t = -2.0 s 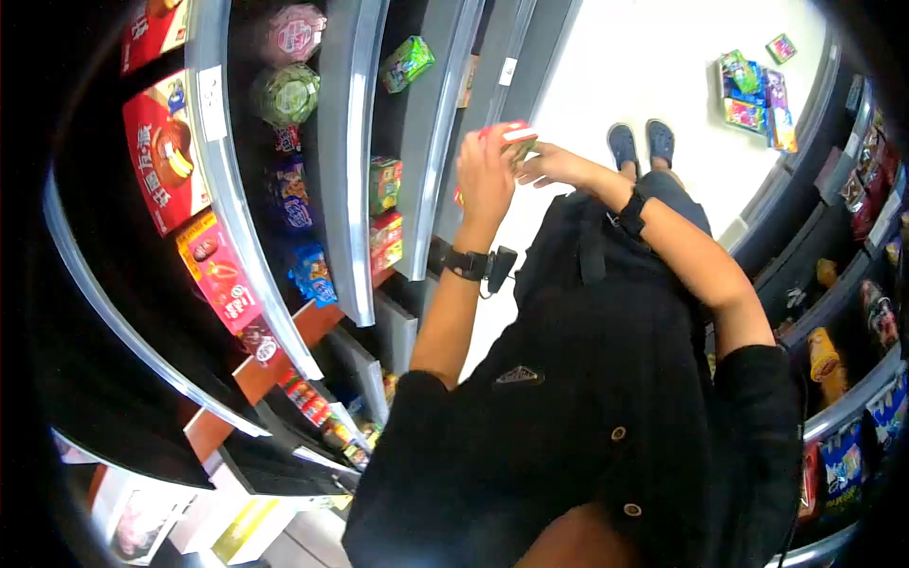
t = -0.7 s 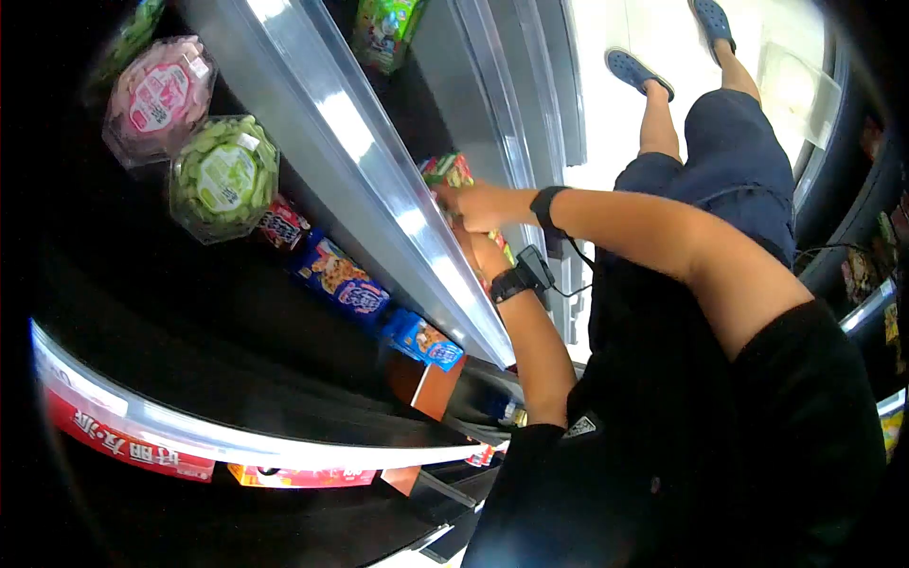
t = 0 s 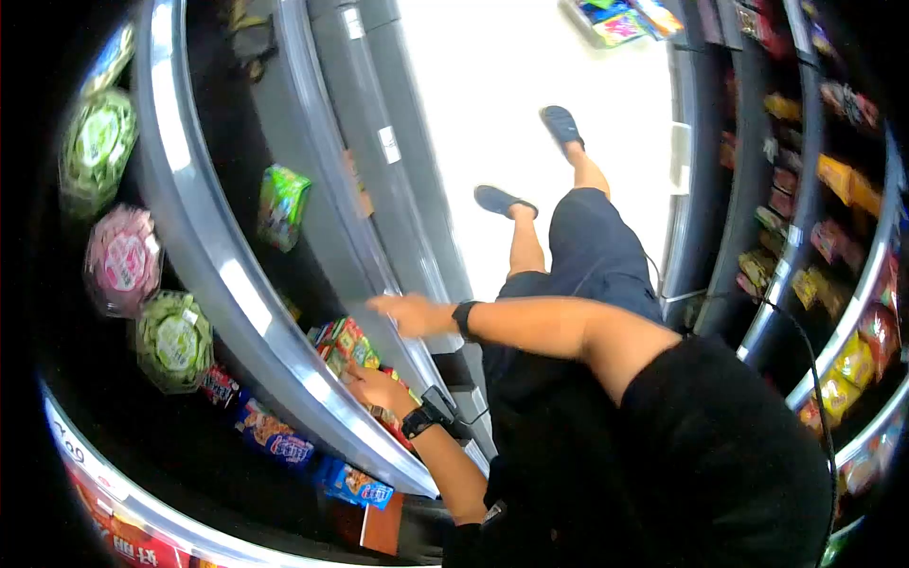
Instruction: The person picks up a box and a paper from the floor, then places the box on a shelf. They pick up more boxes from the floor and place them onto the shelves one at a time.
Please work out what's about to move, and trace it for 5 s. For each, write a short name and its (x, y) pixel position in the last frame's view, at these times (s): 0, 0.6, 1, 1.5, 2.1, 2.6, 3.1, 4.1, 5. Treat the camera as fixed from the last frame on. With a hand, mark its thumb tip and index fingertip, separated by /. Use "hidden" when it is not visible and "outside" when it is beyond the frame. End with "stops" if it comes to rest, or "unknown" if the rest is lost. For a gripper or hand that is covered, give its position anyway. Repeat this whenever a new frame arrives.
orange and blue snack box: (658, 16) (658, 16) (658, 16) (658, 16) (657, 12) (673, 0) (680, 22) (686, 38) (580, 349)
left hand: (361, 367)/(346, 367) (685, 143)/(699, 137) (784, 76)/(789, 71) (715, 31)/(715, 25) outside outside outside (659, 19)/(641, 27) (577, 390)/(526, 395)
right hand: (400, 327)/(372, 306) (752, 188)/(749, 178) (792, 201)/(786, 183) (794, 142)/(786, 136) (658, 12)/(657, 15) (683, 8)/(673, 13) (680, 14)/(668, 25) (687, 11)/(685, 29) (600, 352)/(566, 333)

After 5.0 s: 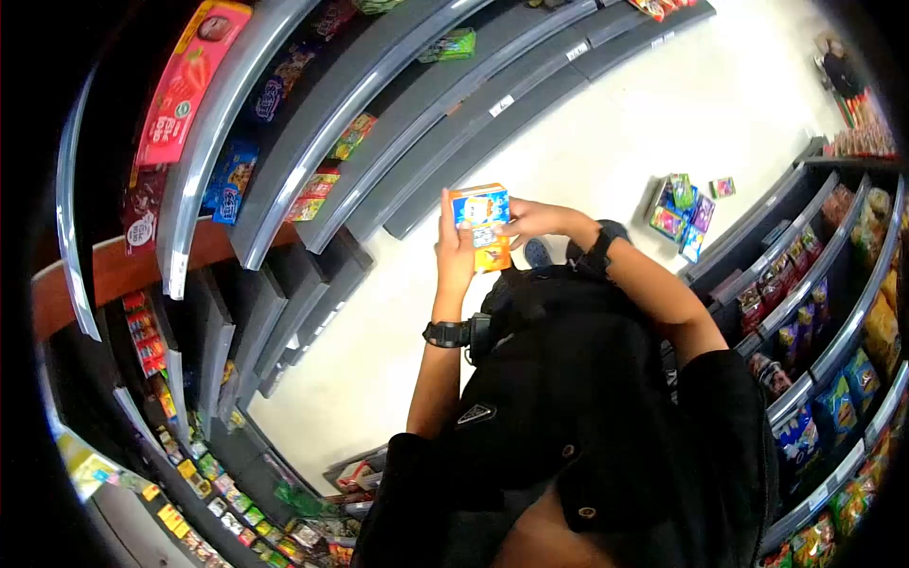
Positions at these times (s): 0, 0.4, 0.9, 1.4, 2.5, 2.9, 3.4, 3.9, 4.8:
orange and blue snack box: (483, 226) (411, 170) (377, 152) hidden hidden hidden hidden (324, 141) (324, 141)
green and red snack box: (354, 135) hidden hidden hidden hidden hidden hidden (384, 120) (386, 119)
left hand: (468, 221)/(446, 192) (399, 185)/(393, 155) (381, 153)/(371, 135) (342, 169)/(335, 164) (328, 174)/(320, 168) (330, 172)/(321, 166) (337, 167)/(329, 165) stops
right hand: (494, 230)/(484, 214) (420, 180)/(420, 153) (395, 154)/(388, 138) (376, 133)/(379, 127) (361, 116)/(364, 112) (366, 126)/(369, 123) (366, 129)/(368, 125) (361, 127)/(362, 108) (361, 130)/(360, 111)

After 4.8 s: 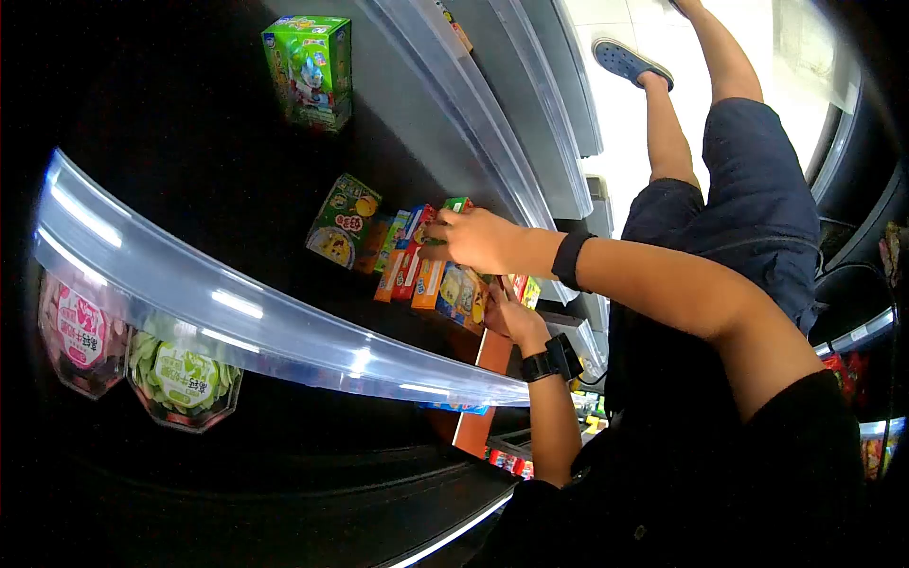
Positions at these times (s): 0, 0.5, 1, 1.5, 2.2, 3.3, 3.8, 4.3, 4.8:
orange and blue snack box: (452, 291) (450, 291) (464, 291) (469, 293) (488, 246) (498, 256) (497, 267) (495, 283) (488, 254)
green and red snack box: (456, 207) (447, 215) (438, 224) (432, 240) (438, 257) stops
left hand: (495, 286)/(494, 279) (491, 285)/(491, 279) (501, 288)/(495, 294) (510, 293)/(502, 289) (533, 257)/(529, 251) (536, 262)/(520, 259) (523, 277)/(498, 283) (506, 305)/(479, 312) (501, 267)/(457, 267)
right hand: (462, 258)/(426, 252) (455, 263)/(417, 263) (473, 262)/(436, 261) (485, 267)/(445, 260) (508, 222)/(472, 211) (500, 229)/(460, 224) (503, 230)/(465, 223) (533, 247)/(488, 241) (549, 249)/(495, 217)

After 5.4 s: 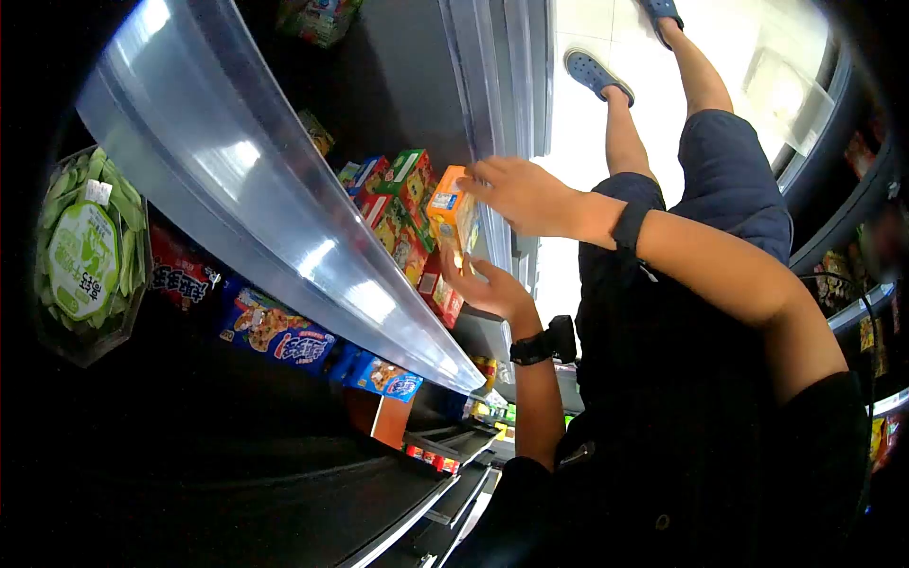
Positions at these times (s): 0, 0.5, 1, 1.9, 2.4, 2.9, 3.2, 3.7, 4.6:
left hand: (472, 258)/(448, 249) (458, 279)/(452, 268) (455, 269)/(448, 259) (636, 122)/(643, 120) unknown
right hand: (507, 206)/(463, 183) (451, 177)/(418, 155) (433, 183)/(393, 165) unknown

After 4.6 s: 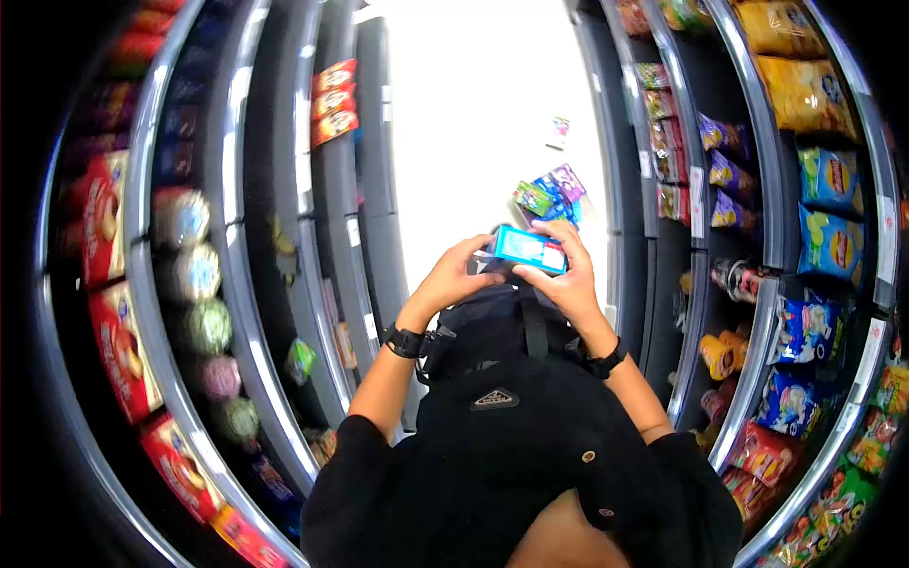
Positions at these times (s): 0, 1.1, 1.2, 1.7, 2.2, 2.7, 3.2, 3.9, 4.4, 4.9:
blue snack box: (530, 250) (346, 426) (341, 426) (326, 435) (320, 423) (320, 419) (310, 418) (304, 411) (296, 423) (296, 423)
left hand: (498, 279)/(496, 242) (353, 450)/(328, 430) (352, 448)/(327, 428) (347, 429)/(334, 426) (339, 429)/(335, 426) (323, 429)/(301, 431) (304, 427)/(289, 433) (300, 428)/(291, 435) (305, 390)/(284, 389) (315, 362)/(289, 350)
right hand: (517, 272)/(533, 226) (343, 425)/(353, 388) (339, 430)/(341, 393) (336, 439)/(311, 431) (331, 433)/(314, 419) (334, 410)/(323, 402) (351, 408)/(333, 401) (350, 404)/(330, 402) (350, 405)/(330, 402) (349, 395)/(331, 380)

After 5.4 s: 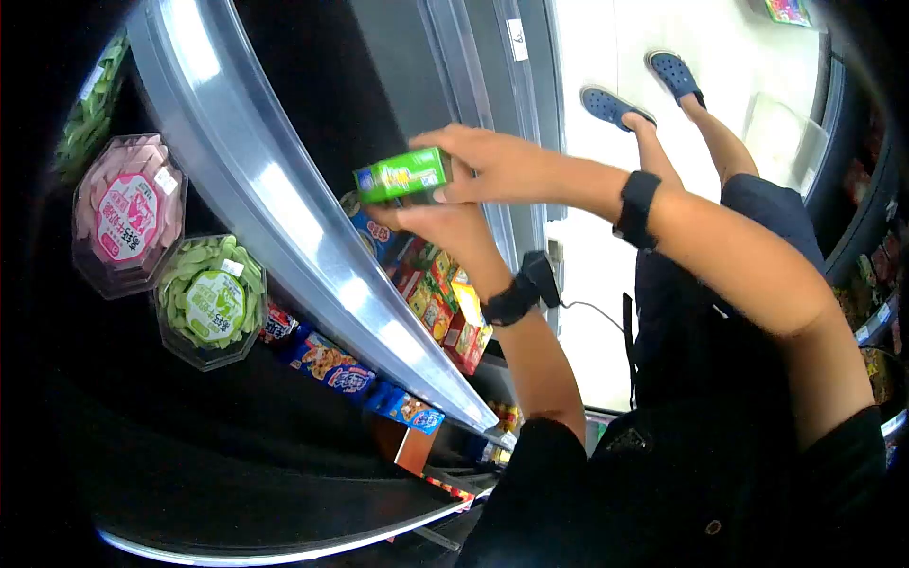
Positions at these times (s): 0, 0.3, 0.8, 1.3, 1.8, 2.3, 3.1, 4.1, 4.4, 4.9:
blue snack box: (374, 230) (374, 230) (374, 230) (374, 230) (374, 230) (374, 230) (361, 241) (405, 239) (432, 265) (441, 267)
bright green cartoon box: (402, 175) (373, 197) (366, 189) (361, 183) (366, 195) (368, 167) (381, 182) stops
left hand: (454, 154)/(367, 185) (411, 192)/(344, 221) (400, 182)/(362, 202) (429, 162)/(393, 199) (434, 172)/(408, 186) (440, 173)/(431, 171) (440, 174)/(437, 173) (448, 171)/(439, 173) stops
right hand: (444, 192)/(425, 144) (413, 175)/(373, 158) (384, 162)/(339, 149) (392, 156)/(351, 140) (392, 180)/(310, 147) (346, 179)/(283, 168) (346, 294)/(316, 301) (414, 280)/(354, 296) (450, 306)/(384, 310) (455, 287)/(396, 313)

